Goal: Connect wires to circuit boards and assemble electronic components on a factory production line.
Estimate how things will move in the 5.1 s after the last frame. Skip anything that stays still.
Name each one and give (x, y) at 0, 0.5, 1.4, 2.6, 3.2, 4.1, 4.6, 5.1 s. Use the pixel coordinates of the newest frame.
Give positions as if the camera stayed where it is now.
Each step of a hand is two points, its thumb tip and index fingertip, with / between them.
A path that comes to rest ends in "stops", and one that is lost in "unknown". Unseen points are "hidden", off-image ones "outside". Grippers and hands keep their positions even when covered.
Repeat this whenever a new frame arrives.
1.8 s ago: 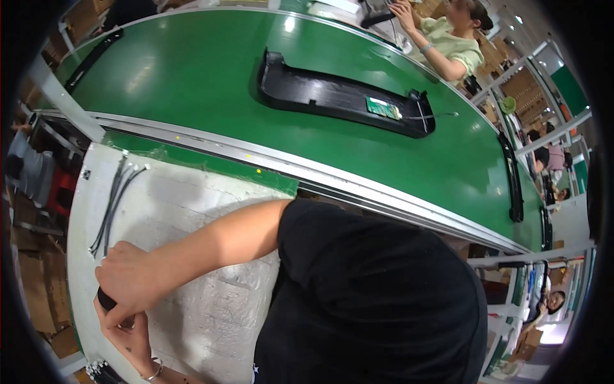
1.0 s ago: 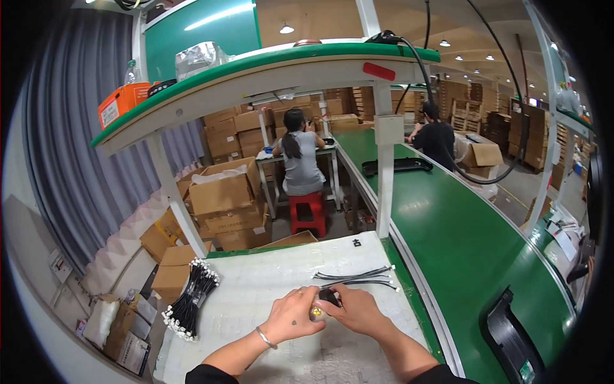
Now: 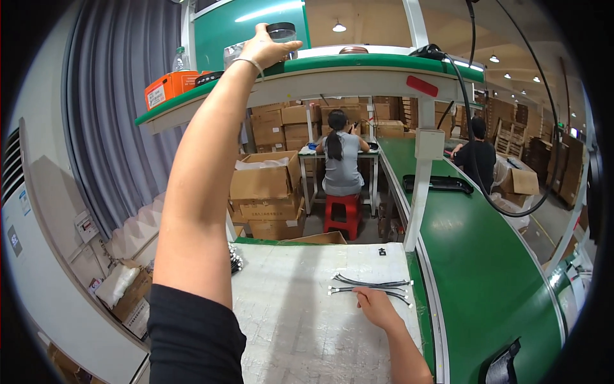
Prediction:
green and gold foil candy wrapper: hidden (359, 287) (342, 282) (345, 293) (349, 287) (364, 317) (374, 336) outside
left hand: (305, 46)/(264, 27) (350, 283)/(353, 272) (330, 277)/(332, 279) (335, 280)/(339, 284) (343, 294)/(344, 282) (303, 359)/(329, 362) (325, 288)/(342, 286) (349, 274)/(359, 272)
right hand: (360, 297)/(355, 291) (351, 293)/(358, 265) (356, 284)/(355, 288) (352, 293)/(351, 286) (349, 290)/(352, 286) (346, 354)/(340, 353) (379, 340)/(380, 332) outside

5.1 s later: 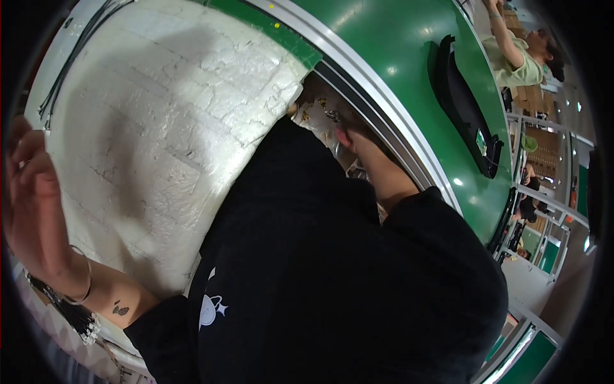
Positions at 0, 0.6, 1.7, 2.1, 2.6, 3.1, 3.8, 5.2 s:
small bunch of black wires with white connectors: (73, 53) (73, 53) (74, 68) (75, 66) (96, 66) (71, 96) hidden (63, 90)
right hand: (356, 124)/(352, 127) (182, 28)/(180, 30) (77, 86)/(66, 87) (75, 88)/(65, 84) (75, 108)/(73, 105) (75, 101)/(78, 95) (75, 105)/(65, 83) (53, 135)/(54, 134)

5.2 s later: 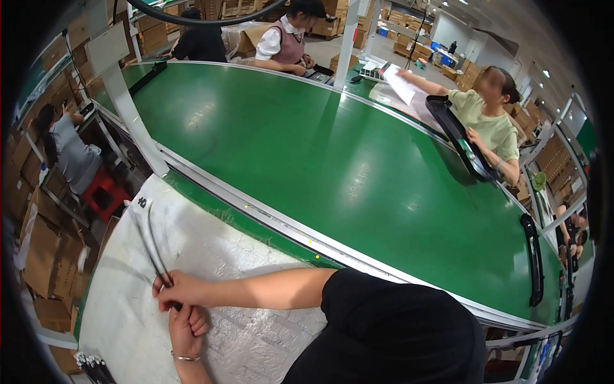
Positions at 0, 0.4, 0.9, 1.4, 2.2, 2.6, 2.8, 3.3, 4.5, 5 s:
small bunch of black wires with white connectors: (161, 269) (159, 266) (170, 271) (185, 270) hidden hidden hidden hidden (166, 292) (166, 292)
left hand: (182, 298)/(186, 306) (188, 297)/(191, 300) (171, 294)/(166, 292) (181, 286)/(156, 275) (75, 326)/(75, 291) (109, 305)/(129, 271) (112, 315)/(130, 280) (104, 321)/(118, 286) (96, 332)/(110, 298) (108, 319)/(125, 291)
right hand: (156, 298)/(155, 297) (143, 274)/(147, 276) (78, 226)/(63, 191) unknown

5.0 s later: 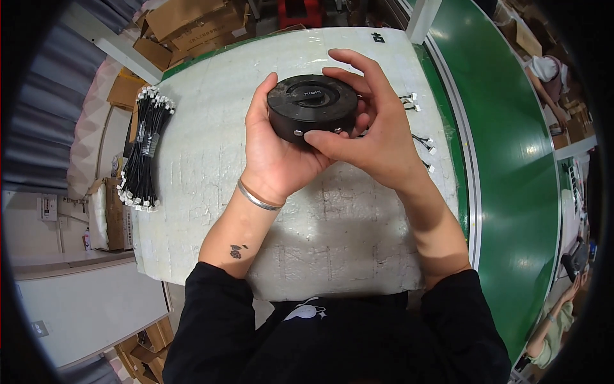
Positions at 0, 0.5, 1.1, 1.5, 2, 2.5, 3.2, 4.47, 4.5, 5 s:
round black speaker: (312, 108) (318, 111) (313, 109) (305, 107) (319, 96) (381, 88) hidden hidden hidden hidden
left hand: (262, 78)/(331, 76) (264, 81)/(334, 78) (258, 82)/(326, 78) (257, 78)/(321, 75) (271, 70)/(326, 70) (266, 82)/(344, 81) (300, 85)/(339, 82) (308, 95)/(338, 96) (309, 96)/(338, 97) (292, 75)/(321, 72)
right hand: (316, 142)/(337, 53) (319, 149)/(342, 53) (316, 148)/(338, 52) (314, 158)/(341, 46) (314, 143)/(334, 51) (344, 153)/(395, 39) unknown

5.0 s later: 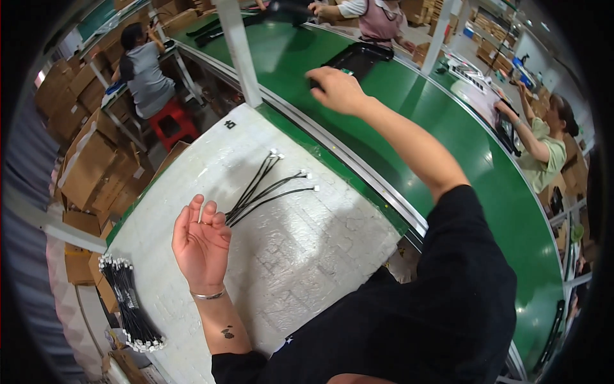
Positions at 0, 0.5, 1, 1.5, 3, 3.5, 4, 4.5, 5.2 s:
black plastic housing with circuit board and red switch: (355, 62) (354, 74) (356, 92) (280, 314) (295, 300) (294, 290) (295, 291) (297, 277) (399, 101)
single black wire with white connectors: hidden hidden hidden hidden (346, 200) (352, 196) (361, 196) (353, 205) (459, 131)
left hand: (185, 210)/(198, 198) (226, 217)/(240, 209) (268, 224)/(266, 208) (315, 333)/(311, 313) (317, 245)/(316, 252) (309, 292)/(292, 251) (310, 290)/(295, 251) (306, 297)/(291, 256) (321, 280)/(320, 252)
right hand: (319, 85)/(316, 74) (357, 93)/(361, 92) (395, 115)/(396, 110) (320, 234)/(305, 236) (337, 237)/(334, 234) (346, 243)/(345, 242) (348, 247)/(345, 245) (350, 284)/(350, 276) (398, 116)/(403, 105)

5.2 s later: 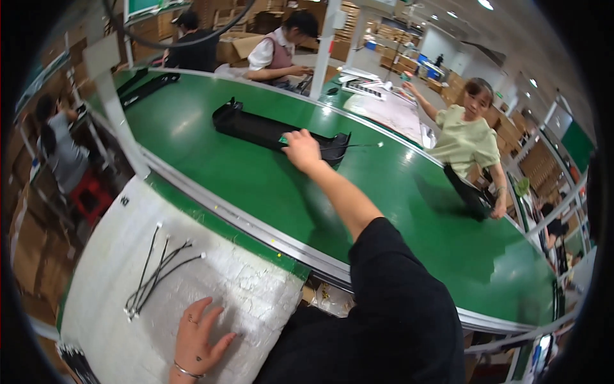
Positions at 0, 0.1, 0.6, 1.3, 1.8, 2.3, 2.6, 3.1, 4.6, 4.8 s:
small bunch of black wires with white connectors: (153, 278) (153, 278) (161, 262) (154, 267) (151, 268) (147, 275) (142, 266) stops
black plastic housing with circuit board and red switch: (275, 134) (295, 143) (295, 143) (295, 143) (295, 143) (295, 143) (295, 143) (295, 143) (227, 122) (252, 178)
single black wire with white connectors: (345, 146) (357, 154) (357, 154) (357, 154) (357, 154) (357, 154) (357, 154) (357, 154) hidden hidden
single black wire with white connectors: hidden hidden hidden hidden hidden (184, 243) (188, 250) (192, 256) hidden (352, 269)
left hand: (230, 337)/(218, 311) (224, 326)/(214, 301) (160, 288)/(151, 274) (133, 289)/(131, 284) (115, 285)/(111, 276) (133, 288)/(130, 282) (148, 285)/(145, 280) (158, 289)/(155, 286) (124, 287)/(114, 276) (131, 282)/(116, 268)
right hand: (280, 150)/(284, 137) (254, 154)/(254, 137) (170, 287)/(157, 279) (174, 244)/(170, 243) (170, 238)/(168, 236) (164, 270)/(157, 262) (169, 282)/(166, 276) (171, 288)/(171, 283) (225, 157)/(239, 147) (324, 255)/(334, 245)

